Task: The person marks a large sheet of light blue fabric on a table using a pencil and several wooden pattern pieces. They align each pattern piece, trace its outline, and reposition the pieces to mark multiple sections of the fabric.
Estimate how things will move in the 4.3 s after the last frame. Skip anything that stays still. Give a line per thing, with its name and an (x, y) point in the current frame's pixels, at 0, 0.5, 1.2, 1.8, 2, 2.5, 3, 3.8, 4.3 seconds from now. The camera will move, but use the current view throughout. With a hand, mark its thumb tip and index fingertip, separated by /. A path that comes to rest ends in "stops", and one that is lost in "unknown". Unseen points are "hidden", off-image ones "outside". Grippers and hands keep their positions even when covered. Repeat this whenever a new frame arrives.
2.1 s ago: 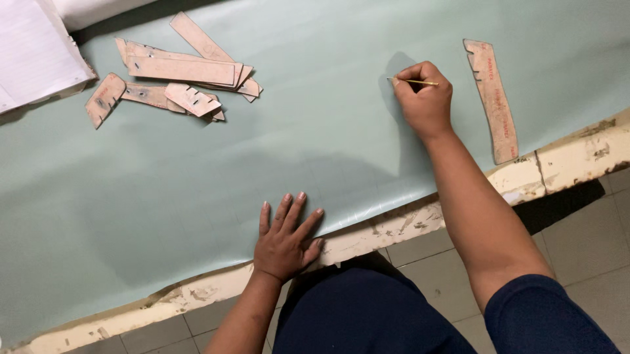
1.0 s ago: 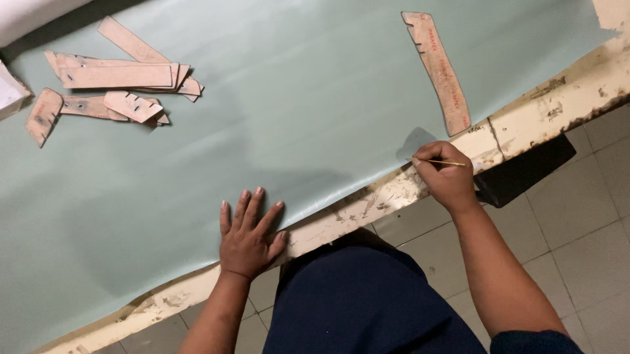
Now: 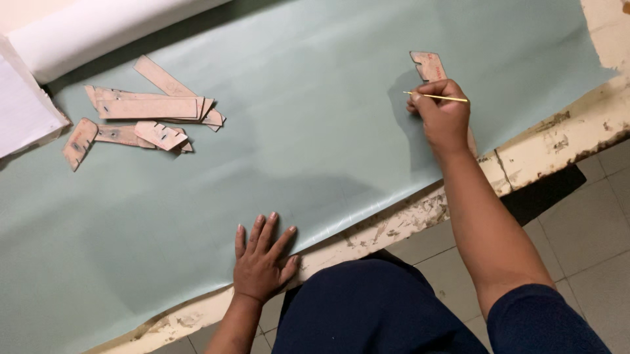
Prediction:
thin yellow pencil: (436, 96) (436, 80) (445, 90) (505, 156) (497, 177) (491, 178) (540, 161) hidden hidden
long curved notched pattern piece: (433, 77) (433, 77) (433, 77) (433, 77) (433, 77) (433, 77) (529, 84) (374, 148) (145, 232)
left hand: (298, 256)/(293, 228) (300, 261)/(295, 234) (299, 259)/(295, 232) (294, 257)/(289, 231) (294, 257)/(288, 231) (294, 258)/(287, 232) (297, 256)/(292, 228) (307, 236)/(294, 209) (206, 243)/(211, 232)
right hand: (417, 95)/(422, 93) (418, 79)/(423, 75) (424, 89)/(430, 85) (482, 153)/(490, 149) (476, 169)/(483, 167) (471, 169)/(478, 167) (553, 138)/(526, 145) (407, 168)/(412, 160) (248, 209)/(252, 194)

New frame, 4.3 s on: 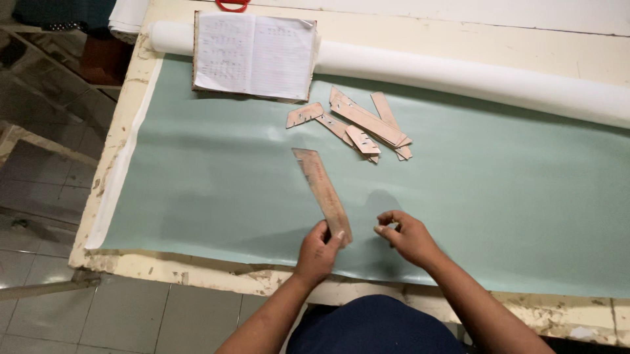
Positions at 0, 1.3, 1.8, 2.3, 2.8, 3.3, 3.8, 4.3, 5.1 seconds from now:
long curved notched pattern piece: (324, 195) (255, 147) stops
short notched pattern piece: (304, 115) (311, 116) (310, 119) (336, 157) (329, 178) (359, 190) stops
small pale notched pattern piece: (362, 141) (362, 141) (362, 141) (364, 142) (350, 137) (332, 160) stops
short notched pattern piece with pointed tip: hidden hidden hidden (378, 165) (388, 165) (416, 223) (491, 283) (577, 306) (621, 261)
left hand: (341, 232)/(343, 227) (303, 125)/(300, 101) (302, 126)/(301, 109) (330, 160)/(330, 156) (319, 182)/(322, 177) (377, 219)/(379, 209) (468, 276)/(475, 270) (536, 320)/(560, 300) (522, 289)/(528, 284)
right hand: (378, 227)/(381, 219) (375, 203)/(381, 191) (376, 205)/(380, 192) (371, 166)/(387, 168) (399, 186)/(402, 187) (431, 256)/(434, 251) (507, 311)/(505, 300) (580, 322)/(567, 315) (624, 272)/(621, 272)

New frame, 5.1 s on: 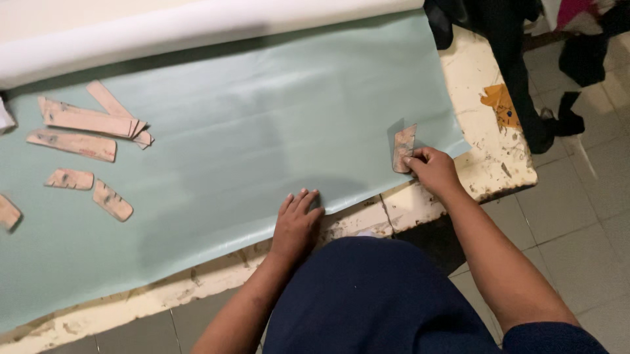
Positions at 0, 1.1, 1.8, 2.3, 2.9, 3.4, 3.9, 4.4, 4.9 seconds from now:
short notched pattern piece with pointed tip: (404, 149) (368, 168) stops
left hand: (316, 218)/(320, 211) (360, 193)/(356, 174) (362, 193)/(358, 173) (347, 202)/(347, 195) (357, 199)/(353, 192) (366, 190)/(360, 175) (366, 189)/(361, 172) (367, 189)/(361, 172) (382, 196)/(375, 181)
right hand: (405, 160)/(409, 159) (375, 175)/(381, 165) (381, 183)/(376, 161) (381, 181)/(374, 163) (382, 183)/(374, 163) (382, 184)/(374, 158) (382, 183)/(374, 158) (382, 183)/(375, 157) (385, 148)/(380, 148)

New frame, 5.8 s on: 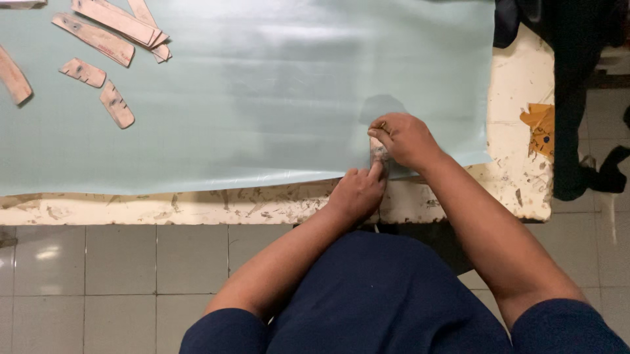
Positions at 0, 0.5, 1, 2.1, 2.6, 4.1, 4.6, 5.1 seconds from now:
thin yellow pencil: (386, 132) (406, 123) (403, 132) (406, 162) (405, 176) (406, 148) (413, 148) (429, 147)
short notched pattern piece with pointed tip: (378, 150) (380, 149) (380, 151) (380, 153) (380, 152) (381, 153) (381, 153) (430, 138)
left hand: (377, 188)/(378, 182) (375, 175)/(379, 173) (365, 168)/(377, 159) (371, 168)/(376, 167) (364, 165)/(372, 167) (374, 169)/(374, 165) (370, 172)/(371, 148) (367, 175)/(374, 154)
right hand: (371, 131)/(373, 131) (392, 123)/(393, 122) (391, 135)/(393, 132) (394, 163)/(393, 158) (395, 175)/(394, 171) (395, 148)/(394, 145) (406, 153)/(398, 151) (420, 151)/(434, 131)

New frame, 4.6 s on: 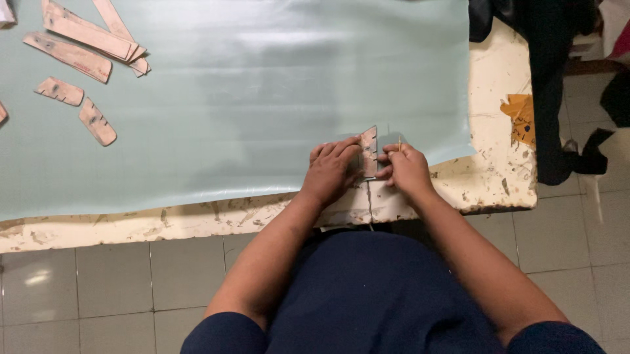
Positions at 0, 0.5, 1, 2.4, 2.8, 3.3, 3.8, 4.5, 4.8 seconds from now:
thin yellow pencil: (400, 146) (416, 143) (412, 156) (412, 165) (411, 165) (411, 165) (409, 165) (406, 145) (392, 153)
short notched pattern piece with pointed tip: (369, 152) (415, 134) (391, 147) (389, 149) (390, 148) (390, 148) (390, 148) (390, 148) (390, 142)
left hand: (359, 172)/(359, 149) (357, 175)/(362, 154) (375, 183)/(382, 160) (373, 181)/(379, 158) (372, 182)/(380, 156) (372, 182)/(379, 156) (372, 183)/(378, 156) (377, 198)/(389, 170) (381, 196)/(385, 161)
right hand: (393, 151)/(386, 149) (407, 148)/(419, 128) (402, 162)/(405, 146) (400, 170)/(399, 154) (400, 169)/(399, 153) (399, 169)/(399, 154) (398, 169)/(399, 154) (397, 145)/(399, 145) (384, 159)/(385, 158)

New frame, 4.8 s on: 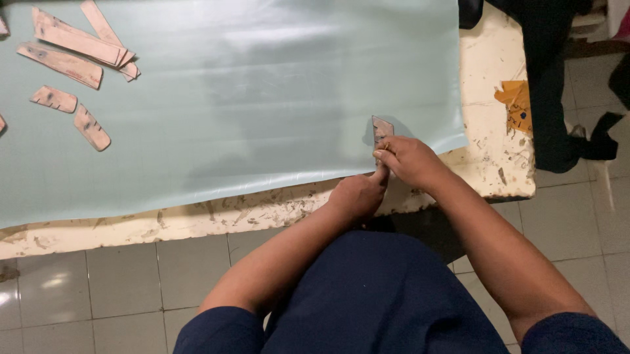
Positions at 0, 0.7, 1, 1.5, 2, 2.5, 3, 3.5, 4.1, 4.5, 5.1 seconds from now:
thin yellow pencil: (385, 147) (391, 136) (390, 133) (389, 121) (392, 112) (409, 130) (401, 168) (399, 161) (401, 139) (405, 141) (392, 143)
left hand: (376, 191)/(379, 155) (378, 190)/(381, 180) (385, 188)/(385, 173) (379, 172)/(383, 170) (373, 165)/(384, 156) (367, 162)/(383, 153) (361, 164)/(382, 156) (360, 164)/(385, 151) (358, 168)/(382, 155) (353, 166)/(378, 146) (357, 168)/(372, 138)
right hand: (377, 153)/(379, 151) (380, 138)/(381, 137) (382, 135)/(382, 134) (381, 121)/(380, 119) (383, 113)/(382, 109) (401, 131)/(402, 128) (396, 169)/(398, 164) (391, 162)/(393, 159) (394, 138)/(395, 135) (404, 143)/(402, 137) (381, 148)/(392, 138)

